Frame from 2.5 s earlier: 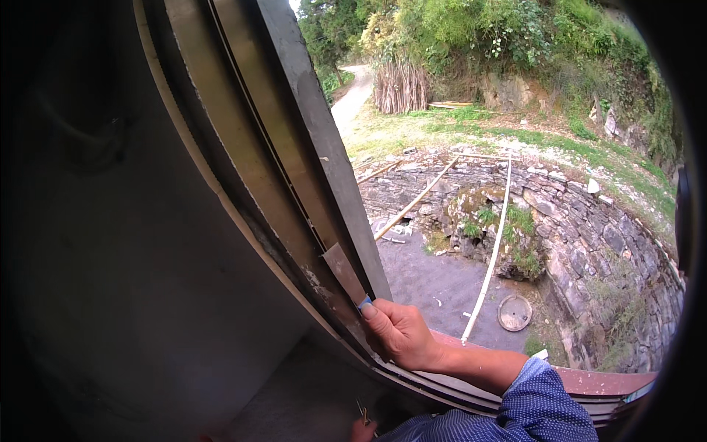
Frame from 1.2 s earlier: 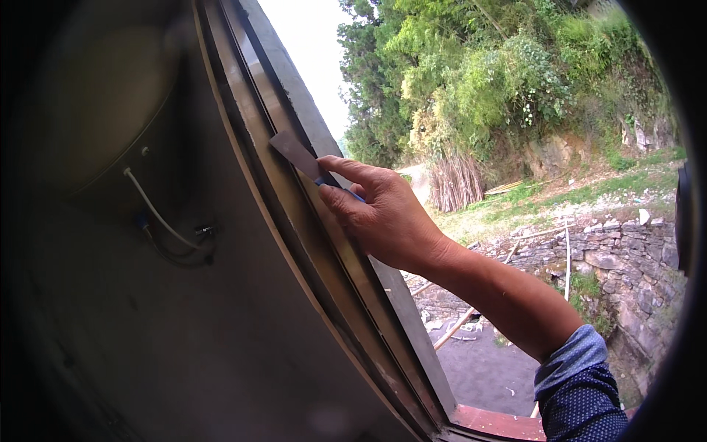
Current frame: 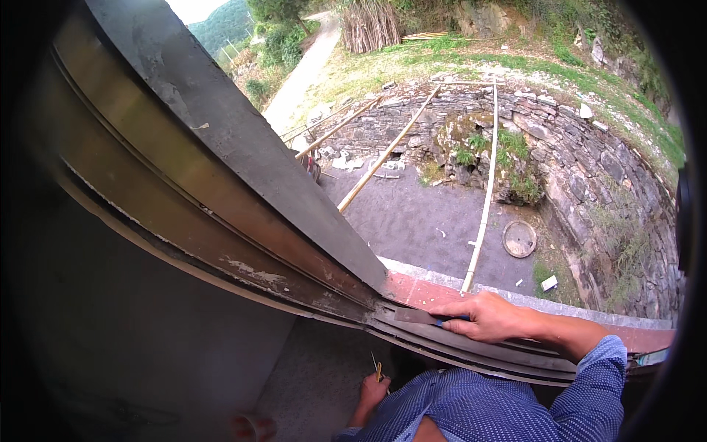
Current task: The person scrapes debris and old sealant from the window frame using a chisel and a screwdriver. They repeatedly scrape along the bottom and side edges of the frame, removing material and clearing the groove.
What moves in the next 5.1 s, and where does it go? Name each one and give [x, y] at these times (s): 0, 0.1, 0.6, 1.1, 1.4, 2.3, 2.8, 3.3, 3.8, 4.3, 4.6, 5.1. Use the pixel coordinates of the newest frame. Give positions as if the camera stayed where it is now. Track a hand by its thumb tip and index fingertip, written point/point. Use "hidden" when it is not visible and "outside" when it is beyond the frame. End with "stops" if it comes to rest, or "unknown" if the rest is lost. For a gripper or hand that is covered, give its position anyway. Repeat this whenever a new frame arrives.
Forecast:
blue-handled flat chisel scraper: [434, 319] [423, 322] [379, 313] [378, 313] [358, 311] [356, 311] [355, 311] [398, 331] [413, 321] [426, 318] [420, 328] [411, 327]
left hand: [388, 378]/[384, 379] [386, 378]/[382, 379] [386, 382]/[382, 383] [388, 383]/[384, 383] [387, 382]/[384, 383] [387, 356]/[384, 353] [384, 364]/[381, 358] [386, 380]/[384, 377] stops
right hand: [449, 328]/[434, 314] [438, 331]/[421, 315] [394, 324]/[377, 306] [389, 322]/[371, 304] [374, 320]/[355, 301] [332, 314]/[320, 298] [371, 325]/[353, 302] [407, 345]/[392, 324] [416, 329]/[404, 314] [434, 324]/[426, 316] [427, 337]/[420, 325] [415, 335]/[408, 320]

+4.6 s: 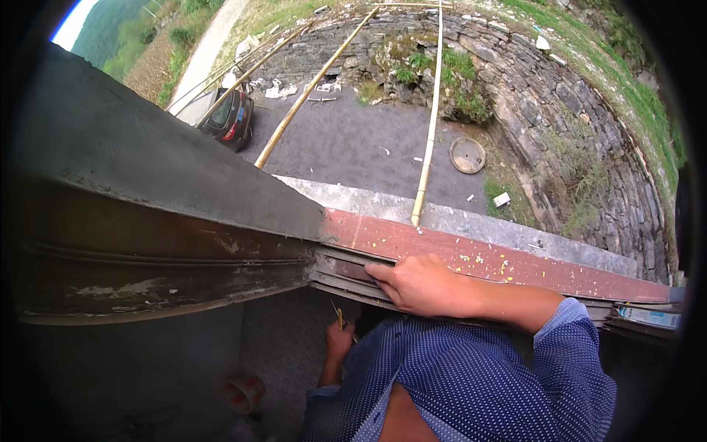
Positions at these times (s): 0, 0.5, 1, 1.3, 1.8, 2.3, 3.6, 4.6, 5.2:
blue-handled flat chisel scraper: [377, 276] [366, 276] [370, 275] [372, 276] [367, 275] [363, 274] [486, 298] stops
black and yellow screwdriver: [340, 320] [339, 321] [340, 319] [341, 321] [341, 320] [340, 321] hidden [330, 333] [336, 339]
yellow-handled thin metal tool: [340, 317] [338, 317] [339, 316] [340, 318] [339, 317] [339, 318] [336, 315] [322, 346] [318, 343]
right hand: [386, 286]/[376, 272] [372, 285]/[360, 267] [377, 283]/[369, 268] [384, 282]/[376, 273] [376, 284]/[367, 271] [371, 278]/[361, 264] [492, 307]/[501, 299] [366, 356]/[362, 324] [370, 364]/[368, 339]

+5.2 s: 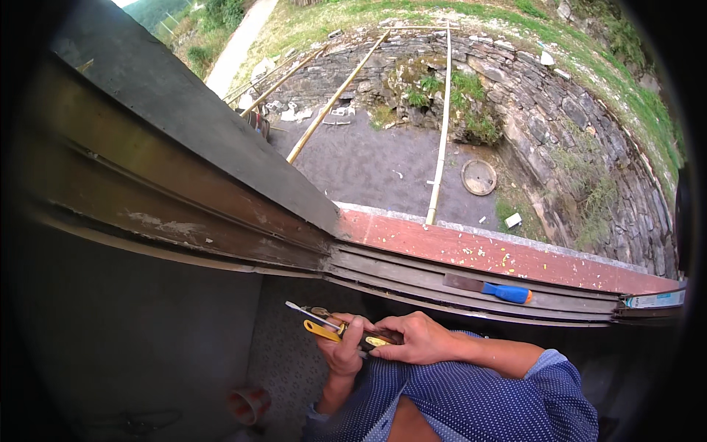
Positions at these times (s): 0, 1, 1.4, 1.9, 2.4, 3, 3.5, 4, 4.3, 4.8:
black and yellow screwdriver: [345, 329] [419, 319] [393, 303] [401, 287] [374, 275] [378, 277] [375, 281] [373, 282] [386, 298] [386, 298]
yellow-handled thin metal tool: [327, 333] [293, 313] [333, 321] [337, 333] [349, 326] [345, 319] [340, 313] stops
left hand: [356, 322]/[355, 322] [329, 303]/[331, 305] [350, 321]/[355, 327] [350, 334]/[356, 339] [362, 328]/[367, 334] [358, 323]/[362, 330] [355, 315]/[359, 322] stops
right hand: [377, 355]/[376, 332] [431, 350]/[437, 331] [415, 330]/[423, 312] [422, 312]/[423, 290] [384, 292]/[390, 269] [388, 288]/[388, 274] [389, 287]/[391, 281] [382, 297]/[388, 287] [393, 315]/[404, 303] [392, 314]/[400, 301]

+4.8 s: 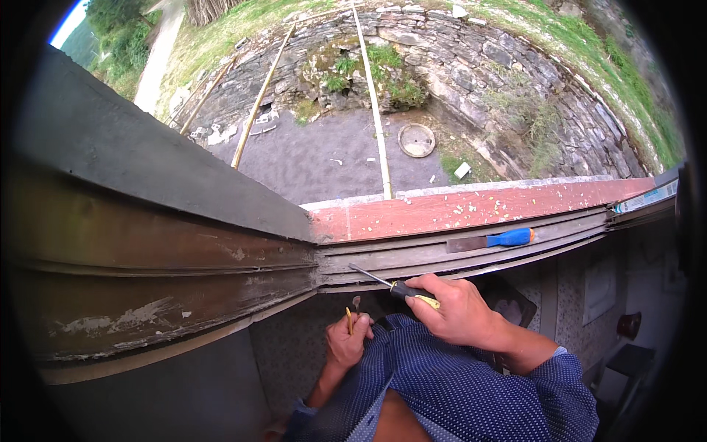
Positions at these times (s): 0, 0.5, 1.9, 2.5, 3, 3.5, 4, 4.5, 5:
black and yellow screwdriver: [397, 287] [396, 288] [340, 235] [365, 262] [365, 264] [342, 259] [350, 261] [344, 258] [366, 252]
yellow-handled thin metal tool: [350, 319] [349, 319] [347, 328] [355, 331] [354, 332] [352, 326] [352, 324] [352, 327] [358, 338]
left hand: [365, 317]/[369, 324] [363, 316]/[367, 323] [360, 321]/[368, 324] [368, 322]/[375, 325] [365, 325]/[373, 327] [364, 319]/[371, 323] [365, 317]/[372, 321] [363, 319]/[367, 322] [369, 332]/[371, 336]
right hand: [409, 302]/[411, 285] [410, 301]/[411, 284] [337, 181]/[338, 219] [349, 237]/[351, 260] [351, 244]/[353, 262] [332, 250]/[341, 263] [341, 250]/[350, 265] [335, 250]/[348, 263] [361, 229]/[364, 248]

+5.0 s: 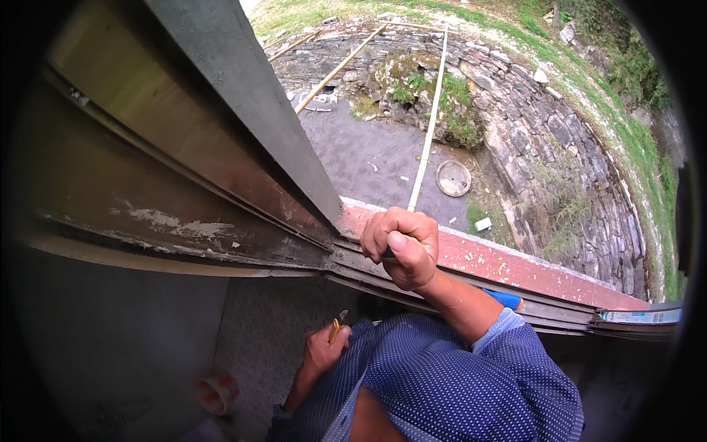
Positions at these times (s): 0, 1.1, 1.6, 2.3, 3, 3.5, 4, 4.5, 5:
black and yellow screwdriver: [388, 255] [374, 248] [372, 253] [378, 259] [369, 263] [372, 258] [371, 270] [373, 275] [392, 278]
left hand: [347, 328]/[347, 333] [348, 335]/[346, 337] [346, 337]/[342, 341] [342, 339]/[336, 344] [347, 332]/[339, 337] [351, 332]/[344, 335] stops
right hand: [393, 235]/[385, 252] [377, 230]/[366, 247] [378, 231]/[366, 248] [389, 238]/[373, 257] [364, 267]/[363, 276] [374, 259]/[368, 269] [371, 271]/[367, 275] [375, 280]/[370, 283] [401, 273]/[388, 281]

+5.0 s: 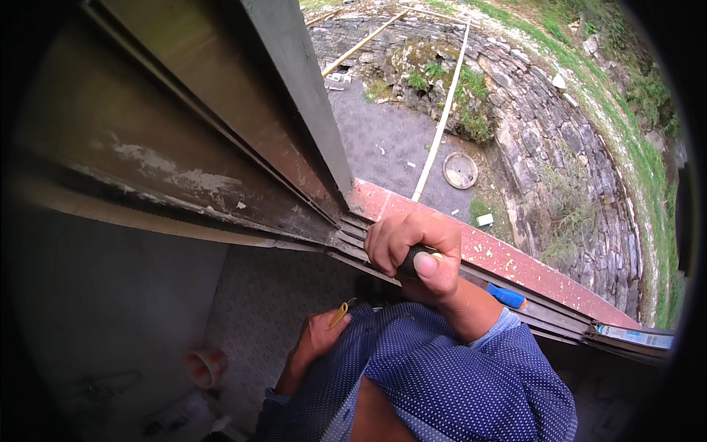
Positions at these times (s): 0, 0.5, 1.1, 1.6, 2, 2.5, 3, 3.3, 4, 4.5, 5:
black and yellow screwdriver: [407, 262] [412, 262] [379, 240] [379, 245] [382, 244] [389, 251] [404, 259] [374, 237] [396, 234] [385, 255] [379, 258]
yellow-handled thin metal tool: [339, 315] [339, 313] [341, 307] [338, 314] [342, 311] [339, 313] [339, 310] [339, 308] [329, 305] [332, 299] [335, 303]
left hand: [349, 318]/[342, 321] [348, 316]/[341, 318] [350, 315]/[343, 317] [346, 315]/[339, 318] [351, 318]/[344, 319] [349, 315]/[341, 318] [349, 313]/[341, 317] [348, 311]/[340, 315] [337, 308]/[332, 311] [341, 302]/[335, 305] [344, 308]/[337, 310]
right hand: [417, 257]/[401, 265] [419, 257]/[400, 258] [378, 245]/[372, 249] [379, 248]/[375, 252] [384, 247]/[378, 250] [400, 237]/[388, 242] [419, 259]/[400, 256] [376, 238]/[372, 243] [399, 224]/[391, 239] [388, 267]/[380, 268] [377, 261]/[375, 264]

